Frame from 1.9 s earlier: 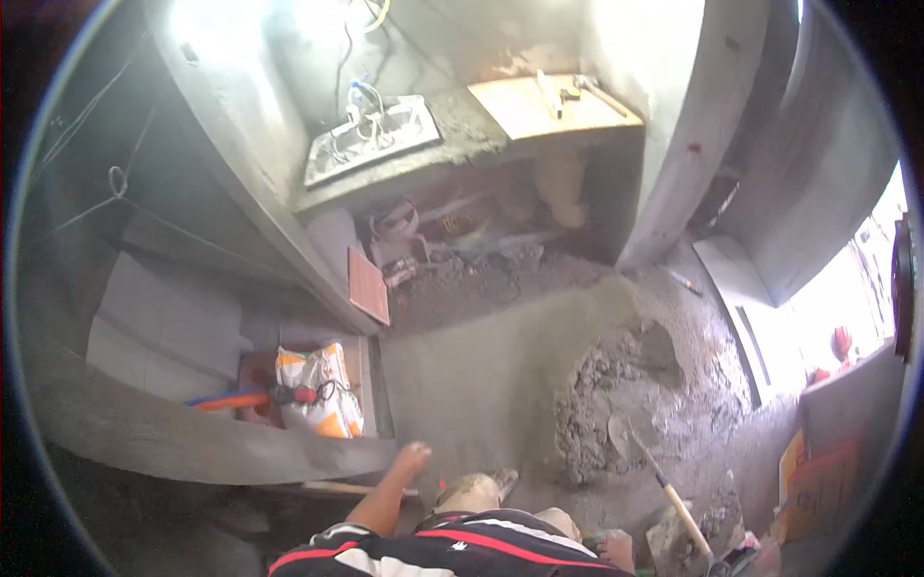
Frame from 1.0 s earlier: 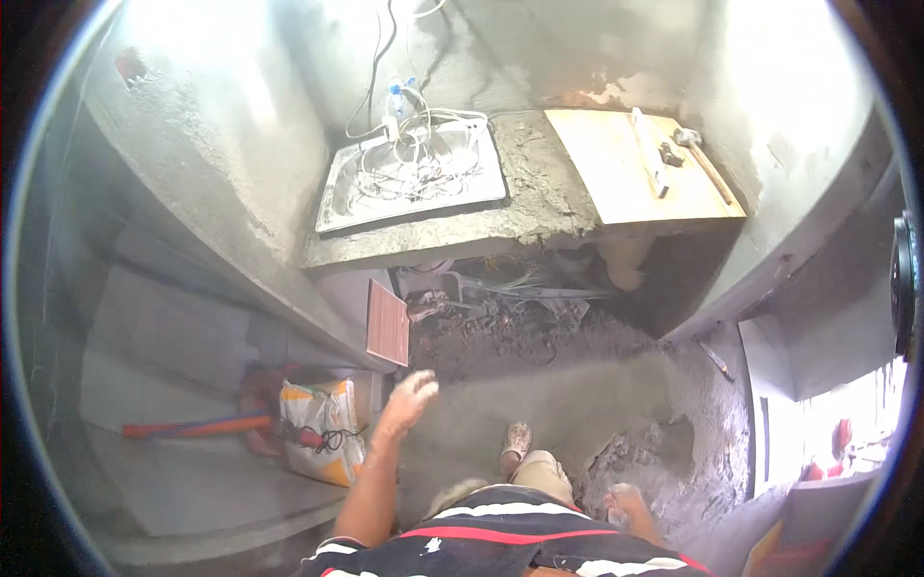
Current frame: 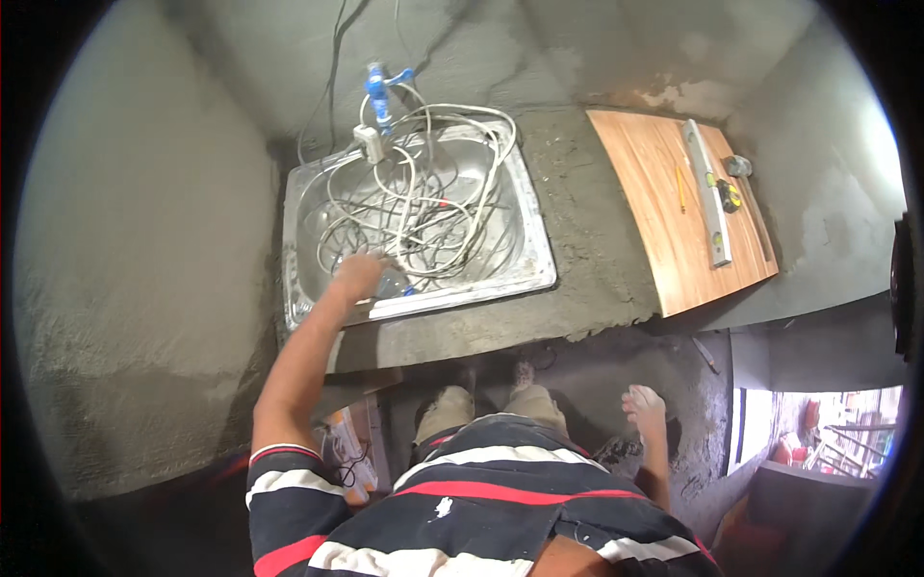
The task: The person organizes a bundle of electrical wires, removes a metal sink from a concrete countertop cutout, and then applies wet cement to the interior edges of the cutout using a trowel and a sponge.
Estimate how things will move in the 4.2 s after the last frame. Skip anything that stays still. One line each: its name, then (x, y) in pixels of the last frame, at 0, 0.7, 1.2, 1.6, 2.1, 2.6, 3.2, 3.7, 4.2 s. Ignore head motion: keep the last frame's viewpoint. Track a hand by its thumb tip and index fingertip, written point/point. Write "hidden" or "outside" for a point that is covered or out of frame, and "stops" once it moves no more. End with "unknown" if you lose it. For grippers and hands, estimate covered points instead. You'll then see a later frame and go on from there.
clear plastic bottle with blue cap: (387, 284) (368, 286) (383, 275) (418, 286) (704, 222) (703, 217) (700, 225) (705, 214) (705, 219)
left hand: (378, 277)/(388, 264) (355, 295)/(365, 268) (365, 295)/(385, 266) (375, 256)/(375, 247) (397, 201)/(396, 199) (429, 209)/(388, 200) (428, 222)/(419, 219) (452, 214)/(415, 186) (448, 220)/(440, 204)
right hand: (638, 394)/(633, 390) (659, 309)/(651, 306) (475, 281)/(470, 261) (470, 258)/(478, 252) (723, 197)/(733, 201) (726, 200)/(729, 191) (711, 209)/(740, 184) (725, 198)/(749, 179) (779, 233)/(794, 221)

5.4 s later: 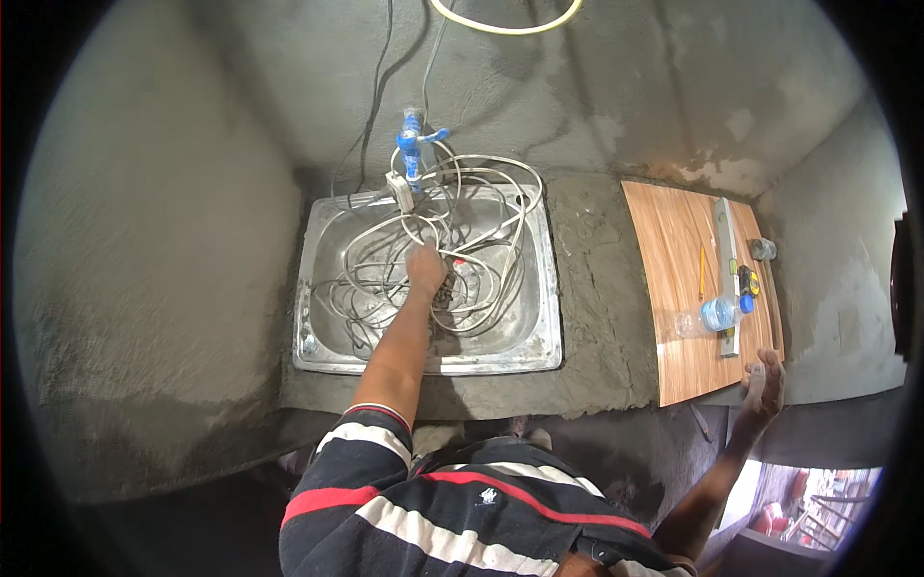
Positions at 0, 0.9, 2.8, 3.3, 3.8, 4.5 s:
bundle of white and grey wires with socket: (436, 260) (458, 262) (428, 257) (458, 267) (437, 229) (391, 296)
left hand: (438, 258)/(432, 247) (448, 239)/(441, 207) (355, 196)/(351, 177) (478, 216)/(474, 200) (352, 135)/(346, 124) (327, 277)/(320, 245)
right hand: (762, 369)/(768, 352) (738, 344)/(740, 329) (677, 322)/(675, 312) (668, 324)/(668, 311) (684, 333)/(681, 320) (569, 210)/(565, 198)

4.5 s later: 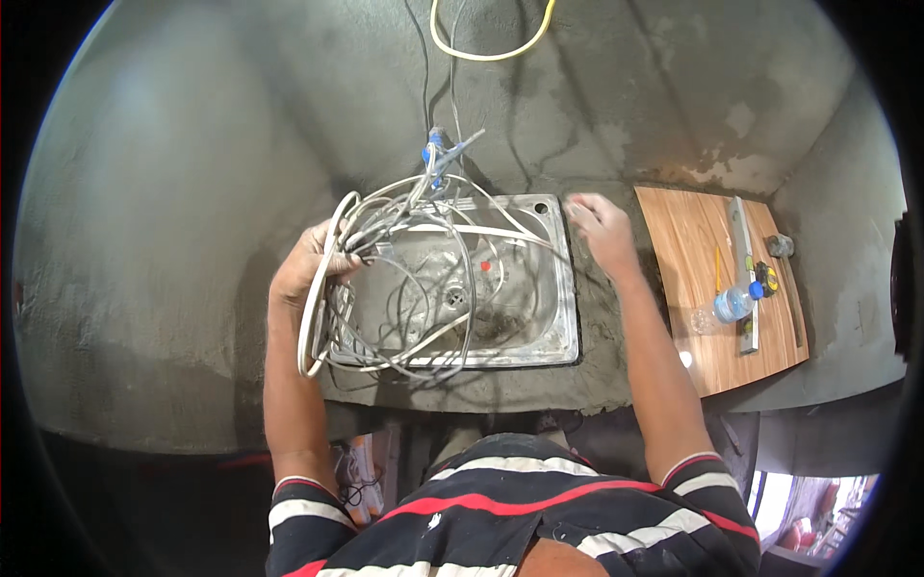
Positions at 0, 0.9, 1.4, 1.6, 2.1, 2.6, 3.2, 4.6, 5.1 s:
bundle of white and grey wires with socket: (410, 267) (424, 260) (344, 213) (289, 172) (257, 139) (249, 95) (313, 67) outside outside
left hand: (360, 264)/(355, 239) (389, 249)/(387, 228) (281, 177)/(277, 159) (224, 132)/(221, 118) (136, 136)/(132, 123) (174, 67)/(178, 53) outside unknown
right hand: (574, 208)/(572, 199) (466, 210)/(472, 209) (434, 158)/(433, 163) (510, 134)/(502, 143) (429, 106)/(444, 100) (431, 56)/(399, 77) (266, 32)/(280, 37) unknown

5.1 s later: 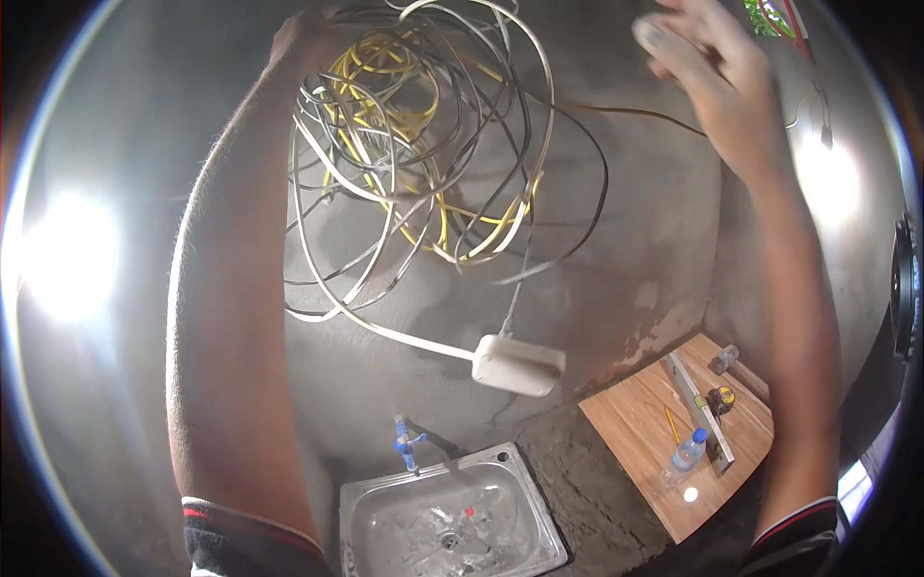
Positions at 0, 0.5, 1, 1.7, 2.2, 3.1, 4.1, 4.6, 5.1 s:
bundle of white and grey wires with socket: (407, 159) (432, 153) (424, 153) (409, 165) (384, 200) (377, 273) hidden hidden hidden
left hand: (350, 30)/(339, 5) (340, 41)/(334, 43) (318, 67)/(314, 64) (349, 73)/(352, 40) (337, 84)/(335, 64) (381, 443)/(375, 421) outside/(371, 576) outside/(411, 572) outside
right hand: (654, 28)/(653, 2) (820, 266)/(814, 207) (818, 411)/(820, 370) (792, 451)/(800, 423) (783, 449)/(784, 429) (750, 511)/(750, 488) (586, 538)/(585, 533) (484, 555)/(466, 529) (488, 545)/(484, 539)

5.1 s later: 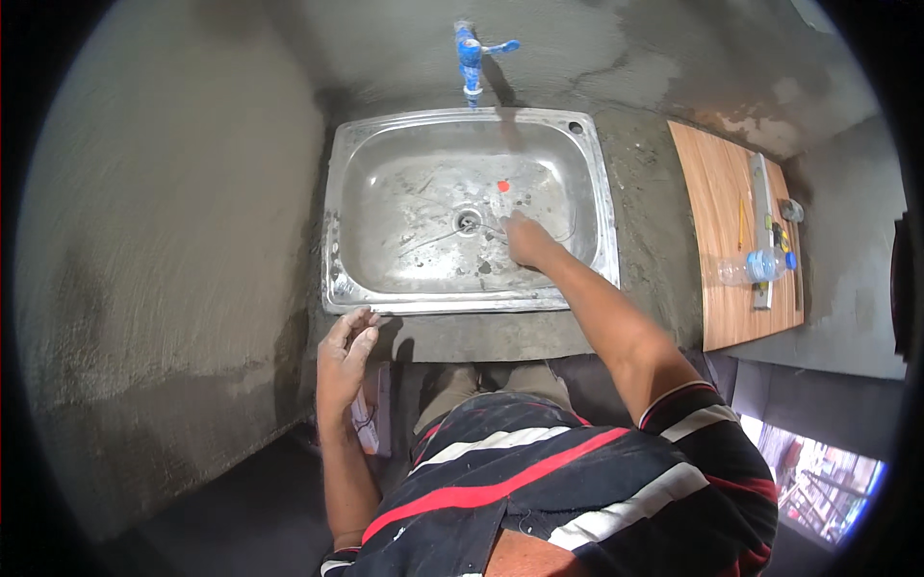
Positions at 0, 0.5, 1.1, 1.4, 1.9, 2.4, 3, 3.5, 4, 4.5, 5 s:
stainless steel sink: (468, 212) (468, 212) (468, 212) (468, 212) (468, 212) (468, 212) (475, 231) (476, 231) (474, 229) (468, 268) (463, 287)
lump of cement debris: (501, 224) (648, 223) (612, 481) (617, 464) hidden hidden hidden hidden hidden hidden hidden
left hand: (375, 330)/(370, 310) (416, 361)/(415, 334) (449, 452)/(446, 441) (443, 444)/(438, 432) (412, 427)/(415, 413) (324, 314)/(331, 304) (349, 302)/(340, 297) (332, 300)/(332, 303) (315, 286)/(323, 290) (315, 342)/(323, 347) (353, 423)/(355, 422)
right hand: (511, 240)/(508, 230) (626, 252)/(623, 206) (605, 480)/(608, 477) (612, 455)/(612, 453) (621, 411)/(615, 402) (691, 285)/(680, 269) (616, 168)/(623, 155) (600, 165)/(607, 161) (616, 164)/(618, 165) (629, 175)/(616, 178) (640, 155)/(635, 160)

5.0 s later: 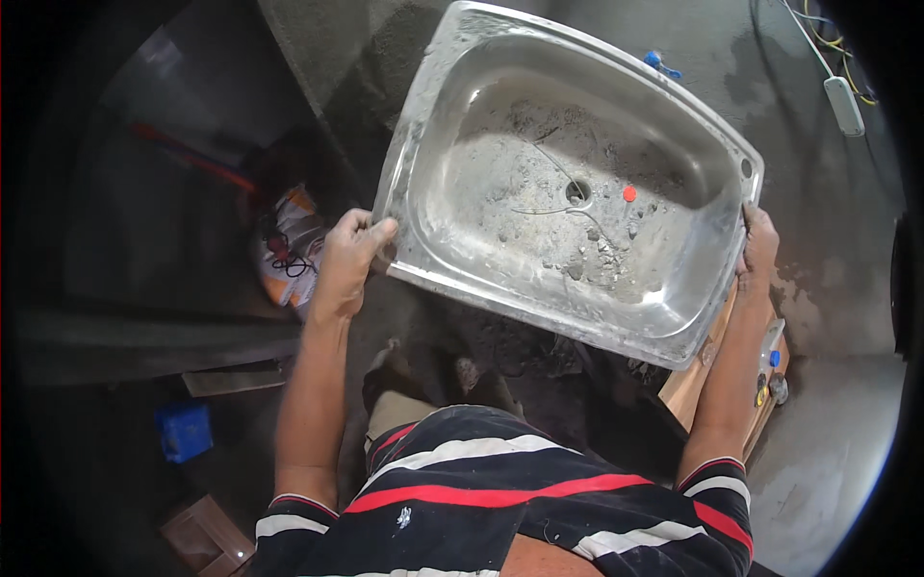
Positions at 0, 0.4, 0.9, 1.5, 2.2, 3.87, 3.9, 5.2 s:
stainless steel sink: (570, 188) (563, 204) (567, 290) (535, 371) (561, 346) (481, 309) (479, 306) (321, 251)
left hand: (389, 222)/(384, 229) (399, 266)/(392, 266) (416, 277)/(407, 280) (443, 310)/(426, 303) (501, 334)/(498, 332) (481, 363)/(483, 348) (475, 358)/(479, 346) (298, 249)/(294, 244)
right hand: (746, 201)/(739, 203) (741, 177)/(739, 176) (732, 281)/(730, 279) (635, 396)/(628, 390) (605, 353)/(599, 354) (512, 335)/(510, 339) (508, 331)/(506, 335) (490, 390)/(504, 397)

